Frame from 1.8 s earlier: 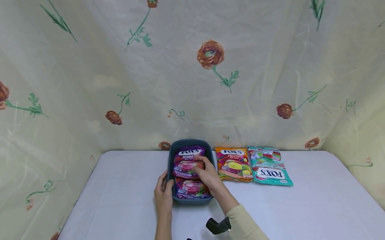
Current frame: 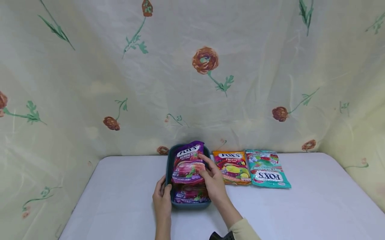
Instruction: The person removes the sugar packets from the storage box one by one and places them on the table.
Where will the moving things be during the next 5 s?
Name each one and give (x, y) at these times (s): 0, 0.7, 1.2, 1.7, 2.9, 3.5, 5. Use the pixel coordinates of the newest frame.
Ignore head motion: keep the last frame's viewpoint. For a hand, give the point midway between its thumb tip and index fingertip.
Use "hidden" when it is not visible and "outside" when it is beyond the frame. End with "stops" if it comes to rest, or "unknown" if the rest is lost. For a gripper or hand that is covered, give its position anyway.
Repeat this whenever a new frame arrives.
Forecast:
purple Fox's Berries candy bag: (188, 164) (192, 165) (194, 166) (197, 167) (205, 173) (210, 175) (216, 180)
right hand: (207, 158) (212, 160) (213, 161) (217, 163) (225, 167) (229, 169) (237, 174)

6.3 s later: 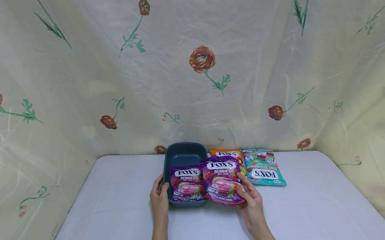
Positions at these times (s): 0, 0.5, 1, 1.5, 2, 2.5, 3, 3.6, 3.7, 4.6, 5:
purple Fox's Berries candy bag: (223, 180) (227, 182) (230, 183) (232, 186) (234, 190) (235, 192) (233, 196) (235, 200) stops
right hand: (243, 176) (247, 177) (250, 177) (252, 178) (253, 182) (254, 184) (252, 187) (255, 193) (255, 193) (259, 192) (260, 189)

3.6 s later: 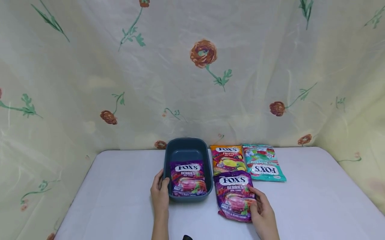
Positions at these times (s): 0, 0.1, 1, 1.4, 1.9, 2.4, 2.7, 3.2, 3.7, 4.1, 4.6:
right hand: (255, 188) (255, 188) (259, 188) (260, 184) (257, 182) (247, 179) (242, 177) (235, 174) (224, 171) (219, 171) (211, 169)

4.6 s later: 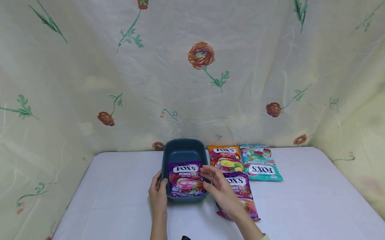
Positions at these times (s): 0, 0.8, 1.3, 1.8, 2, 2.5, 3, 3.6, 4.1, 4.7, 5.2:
purple Fox's Berries candy bag: (186, 179) (186, 179) (186, 179) (185, 178) (185, 178) (184, 175) (183, 173) (185, 170) (192, 168) (199, 170) (215, 172)
right hand: (210, 169) (203, 163) (200, 163) (203, 163) (202, 164) (200, 163) (200, 164) (205, 159) (213, 159) (222, 161) (239, 163)

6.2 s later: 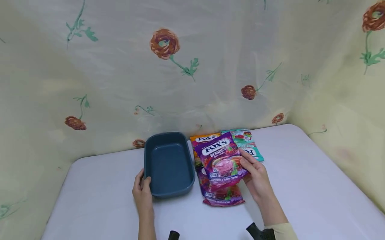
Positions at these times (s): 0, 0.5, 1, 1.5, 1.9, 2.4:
purple Fox's Berries candy bag: (221, 162) (240, 158) (250, 163) (253, 169) (253, 173) (253, 173)
right hand: (245, 151) (261, 149) (268, 154) (271, 160) stops

